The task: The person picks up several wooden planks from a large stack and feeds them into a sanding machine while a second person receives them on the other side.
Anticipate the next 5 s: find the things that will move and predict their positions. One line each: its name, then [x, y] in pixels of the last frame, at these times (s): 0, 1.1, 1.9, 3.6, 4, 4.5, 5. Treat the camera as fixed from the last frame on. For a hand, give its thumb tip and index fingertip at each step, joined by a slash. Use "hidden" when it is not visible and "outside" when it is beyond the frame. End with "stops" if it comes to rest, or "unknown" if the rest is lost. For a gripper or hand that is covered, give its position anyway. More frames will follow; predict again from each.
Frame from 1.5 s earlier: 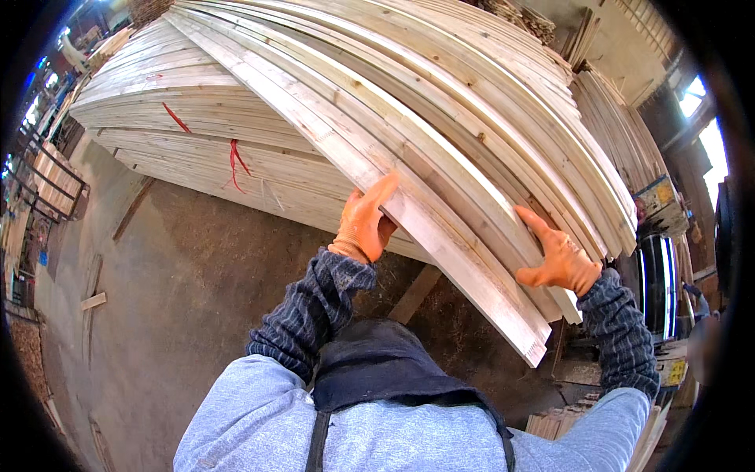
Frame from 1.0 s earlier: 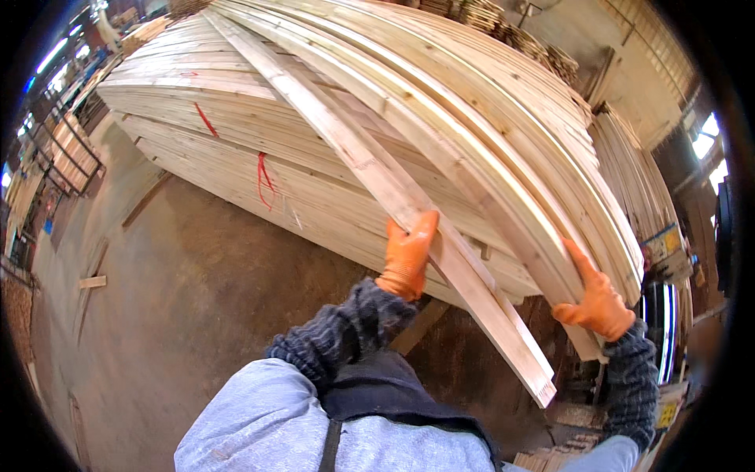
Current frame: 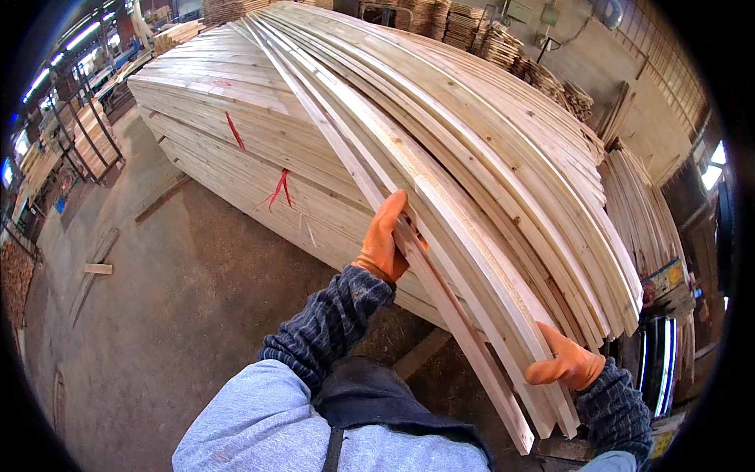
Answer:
bundle of long pale wooden planks: [377, 165] [380, 173] [381, 163] [559, 380] [557, 385] [567, 385] [589, 378]
left hand: [400, 191]/[418, 191] [408, 191]/[431, 201] [460, 368]/[474, 350] [408, 370]/[417, 344] [506, 397]/[515, 381] [501, 395]/[516, 369] [510, 379]/[516, 360]
right hand: [526, 375]/[521, 327] [515, 385]/[513, 367] [397, 242]/[408, 185] [587, 383]/[591, 367] [549, 395]/[551, 373] [572, 394]/[571, 374] [588, 385]/[598, 364]

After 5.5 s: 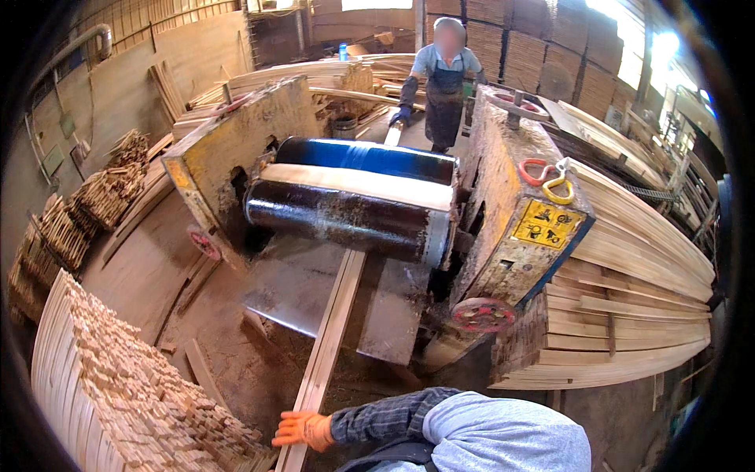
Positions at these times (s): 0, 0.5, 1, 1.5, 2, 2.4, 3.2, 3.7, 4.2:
bundle of long pale wooden planks: [328, 340] [343, 305] [341, 297] [356, 283] [417, 120] stops
left hand: [263, 462]/outside [284, 439]/[273, 439] [286, 452]/[270, 444] [312, 412]/[289, 401] [230, 389]/[220, 396] [283, 465]/[297, 463] [328, 450]/[335, 442] outside/[349, 467] outside
right hand: [309, 444]/[272, 441] [319, 394]/[305, 396] [305, 405]/[276, 402] [322, 346]/[310, 340] [474, 330]/[492, 333] [382, 408]/[420, 395] [364, 456]/[361, 447] [407, 471]/[411, 429] outside/[469, 442]

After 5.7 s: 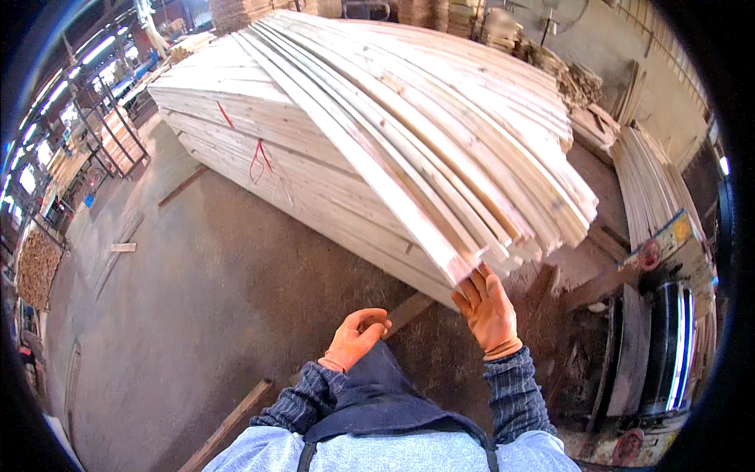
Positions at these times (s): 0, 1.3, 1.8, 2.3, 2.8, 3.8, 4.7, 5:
bundle of long pale wooden planks: [348, 153] [297, 130] [308, 120] [304, 111] [310, 111] [297, 88] [364, 174] [408, 251]
left hand: [378, 324]/[382, 311] [325, 164]/[327, 158] [334, 143]/[337, 143] [331, 131]/[340, 140] [346, 136]/[362, 144] [350, 169]/[357, 154] [292, 106]/[315, 90] [275, 112]/[290, 95]
right hand: [491, 280]/[476, 265] [406, 276]/[422, 218] [404, 240]/[419, 232] [397, 239]/[405, 211] [418, 187]/[406, 151] [309, 119]/[326, 100] [486, 398]/[516, 352] [493, 390]/[514, 348]

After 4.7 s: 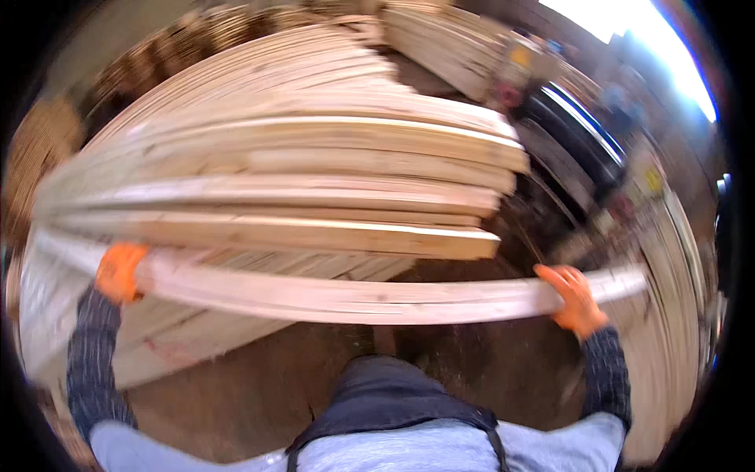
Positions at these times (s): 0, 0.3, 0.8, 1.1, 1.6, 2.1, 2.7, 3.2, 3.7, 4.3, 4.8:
bundle of long pale wooden planks: [319, 300] [473, 294] [502, 272] [536, 223] [556, 203] [555, 202] [524, 219] [563, 189] [574, 183] [579, 179] [577, 156]
left hand: [140, 289]/[143, 250] [136, 312]/[129, 282] [198, 398]/[189, 380] [270, 414]/[261, 391] [445, 332]/[434, 306] [485, 280]/[474, 253] [433, 308]/[422, 282] [489, 254]/[480, 239] [518, 235]/[506, 221] [508, 250]/[486, 247] [516, 224]/[506, 206]
right hand: [553, 310]/[543, 271] [542, 299]/[529, 267] [532, 264]/[515, 244] [535, 223]/[520, 209] [522, 235]/[503, 221] [501, 253]/[483, 241] [667, 134]/[669, 119] [625, 197]/[618, 202] [626, 208]/[618, 209] [512, 220]/[500, 230] [512, 215]/[495, 218]

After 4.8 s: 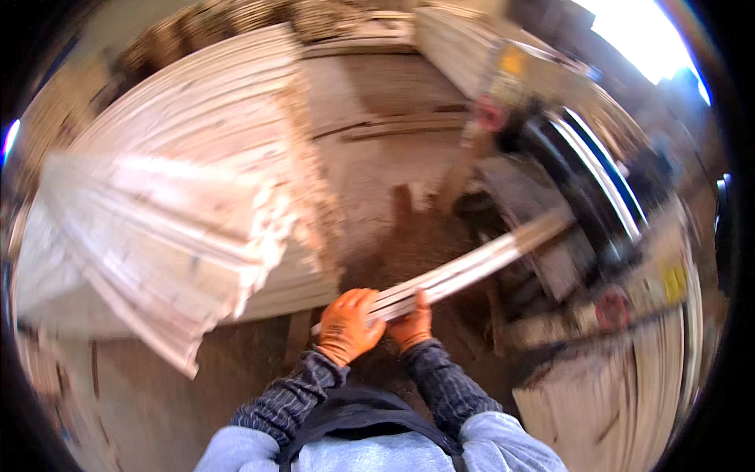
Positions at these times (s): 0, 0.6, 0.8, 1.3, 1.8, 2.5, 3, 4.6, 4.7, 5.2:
bundle of long pale wooden planks: [495, 256] [429, 282] [429, 282] [429, 282] hidden hidden hidden hidden hidden hidden
bundle of long pale wooden planks: hidden [130, 273] [120, 261] [101, 264] [104, 283] [115, 272] [115, 259] [98, 235] [106, 241] [120, 273]
left hand: [382, 318]/[376, 290] [159, 344]/[167, 333] [116, 296]/[130, 287] [101, 283]/[115, 271] [104, 316]/[114, 301] [104, 299]/[115, 285] [110, 289]/[124, 285] [128, 316]/[132, 292] [107, 332]/[94, 310] [77, 262]/[80, 241]
right hand: [421, 290]/[403, 286] [340, 334]/[321, 330] [256, 332]/[241, 315] [194, 375]/[212, 349] [166, 358]/[138, 305] [149, 349]/[153, 314] [141, 277]/[118, 252] [85, 275]/[80, 242] [93, 290]/[83, 257] [269, 433]/[233, 372]

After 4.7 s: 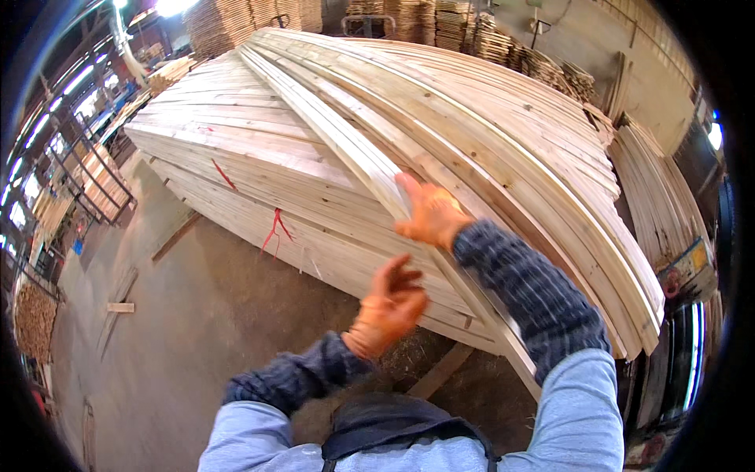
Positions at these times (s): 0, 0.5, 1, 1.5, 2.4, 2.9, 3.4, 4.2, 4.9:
bundle of long pale wooden planks: [377, 171] [430, 226] [525, 362] [525, 388] [591, 389] [624, 380] [644, 374] [652, 379] [650, 376]
left hand: [421, 300]/[405, 257] [353, 166]/[387, 152] [327, 194]/[343, 170] [327, 326]/[347, 305] [545, 406]/[556, 386] [569, 402]/[580, 372] [598, 384]/[595, 380] unknown
right hand: [400, 227]/[404, 179] [568, 447]/[596, 397] [587, 440]/[604, 405] [587, 408]/[598, 377] [572, 401]/[571, 382] [608, 394]/[608, 378] [625, 379]/[630, 364] [634, 371]/[637, 367] [617, 375]/[618, 372]

